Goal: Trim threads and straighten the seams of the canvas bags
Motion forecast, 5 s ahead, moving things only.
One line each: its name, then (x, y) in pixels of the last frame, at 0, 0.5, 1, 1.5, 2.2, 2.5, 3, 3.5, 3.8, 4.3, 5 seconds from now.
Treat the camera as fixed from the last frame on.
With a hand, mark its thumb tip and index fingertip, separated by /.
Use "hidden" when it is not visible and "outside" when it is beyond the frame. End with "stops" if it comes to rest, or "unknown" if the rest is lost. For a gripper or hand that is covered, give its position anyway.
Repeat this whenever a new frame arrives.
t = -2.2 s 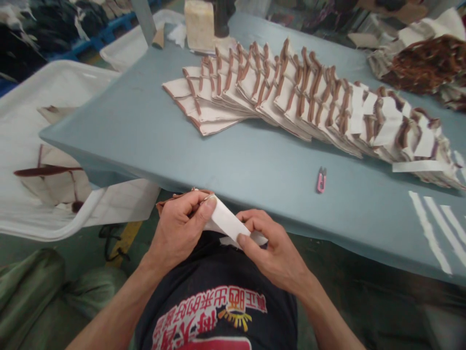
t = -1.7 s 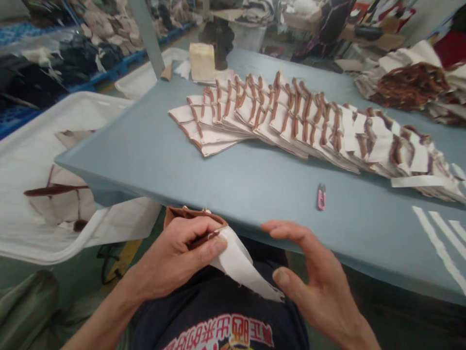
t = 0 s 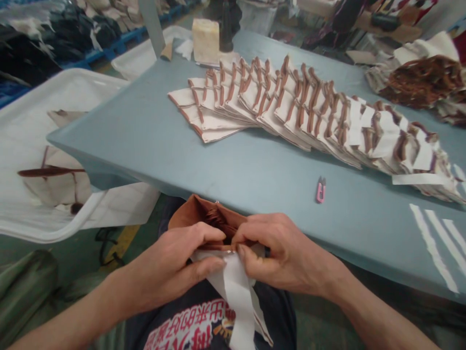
cream canvas bag with brown lining: (222, 255) (219, 263) (224, 266) (211, 264) (193, 275) (190, 256) (232, 315) (232, 263) (226, 255) (219, 254) (210, 263)
left hand: (216, 249)/(225, 249) (220, 250)/(212, 264) (236, 258)/(214, 279) (257, 320)/outside unknown
right hand: (246, 248)/(242, 261) (237, 250)/(231, 265) (246, 262)/(245, 275) (266, 306)/(260, 307) (225, 210)/(211, 226) (241, 234)/(243, 252) (257, 266)/(268, 283) (247, 235)/(254, 239) (235, 230)/(245, 234) (231, 222)/(237, 227) (220, 221)/(231, 232)

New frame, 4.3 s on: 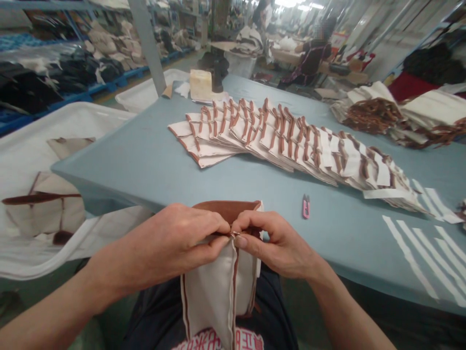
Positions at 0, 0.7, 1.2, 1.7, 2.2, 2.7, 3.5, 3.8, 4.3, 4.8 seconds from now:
cream canvas bag with brown lining: (221, 270) (213, 279) (208, 284) (214, 284) (215, 290) (220, 290) (228, 280) (224, 280) (220, 277) (219, 279)
left hand: (219, 234)/(224, 243) (207, 236)/(208, 247) (211, 250)/(207, 257) (209, 250)/(207, 257) (216, 250)/(210, 260) (215, 255)/(213, 263) unknown
right hand: (229, 240)/(234, 245) (220, 240)/(229, 250) (216, 247)/(229, 257) (211, 260)/(232, 255) (225, 258)/(238, 263) (231, 266)/(232, 271) (233, 254)/(235, 258) (233, 253)/(235, 254) (235, 252)/(233, 262) (243, 236)/(243, 233)

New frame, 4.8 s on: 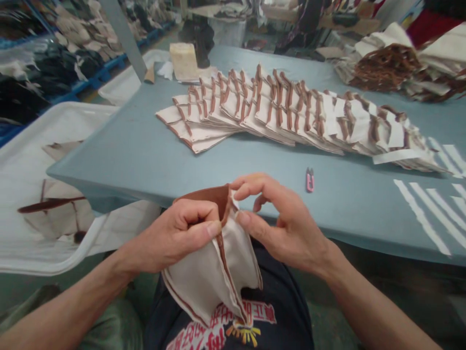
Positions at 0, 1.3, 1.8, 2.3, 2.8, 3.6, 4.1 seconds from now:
cream canvas bag with brown lining: (215, 258) (182, 263) (184, 265) (211, 258) (226, 264) (210, 253) (218, 259)
left hand: (224, 227)/(195, 238) (190, 259)/(159, 288) (184, 265)/(162, 308) (229, 268)/(197, 305) (224, 245)/(200, 286) (176, 225)/(171, 225) (213, 228)/(204, 240)
right hand: (237, 213)/(237, 211) (191, 284)/(203, 278) (164, 291)/(206, 264) (223, 258)/(245, 263) (231, 240)/(243, 242) (218, 229)/(226, 232) (217, 234)/(228, 240)

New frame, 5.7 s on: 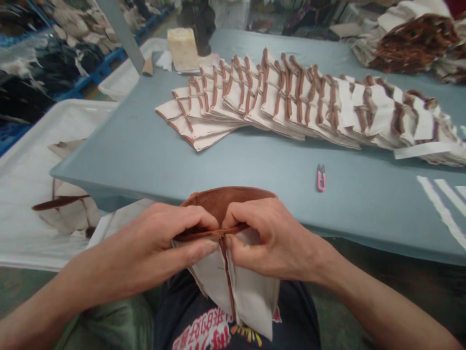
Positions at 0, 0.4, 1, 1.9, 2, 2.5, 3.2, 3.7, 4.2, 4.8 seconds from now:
cream canvas bag with brown lining: (232, 258) (234, 263) (226, 273) (238, 294) (251, 295) (256, 292) (257, 277) (257, 281) (241, 270) (236, 263)
left hand: (211, 241)/(215, 242) (230, 256)/(198, 265) (227, 302)/(192, 333) (156, 241)/(172, 255) (185, 245)/(206, 241) (268, 296)/(247, 266) (246, 250)/(239, 262) (244, 250)/(237, 264) (230, 231)/(227, 251) (228, 231)/(224, 241)
right hand: (233, 237)/(234, 243) (232, 254)/(236, 263) (246, 241)/(244, 247) unknown

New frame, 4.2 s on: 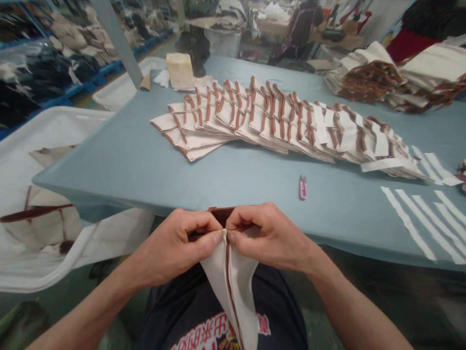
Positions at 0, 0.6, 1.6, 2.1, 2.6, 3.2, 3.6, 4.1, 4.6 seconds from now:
cream canvas bag with brown lining: (229, 270) (225, 264) (232, 264) (237, 267) (230, 278) (222, 266) (213, 260) (215, 270) (219, 272)
left hand: (220, 234)/(217, 253) (219, 234)/(215, 244) (223, 228)/(218, 246) (219, 237)/(222, 257) (214, 245)/(216, 260) (205, 234)/(207, 248) (203, 226)/(205, 238) (202, 238)/(211, 247) (198, 249)/(210, 253)
right hand: (231, 235)/(232, 243) (224, 227)/(231, 236) (232, 227)/(232, 234) (232, 237)/(236, 244) (228, 243)/(232, 250) (223, 238)/(221, 239) (222, 235)/(226, 237) (221, 242)/(223, 240) (235, 257)/(238, 261)

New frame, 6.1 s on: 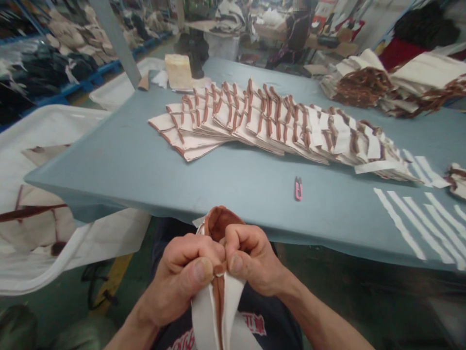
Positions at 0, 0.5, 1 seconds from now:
left hand: (216, 265)/(203, 286) (217, 260)/(199, 287) (206, 222)/(203, 253)
right hand: (224, 269)/(235, 265) (216, 266)/(241, 262) (212, 230)/(229, 236)

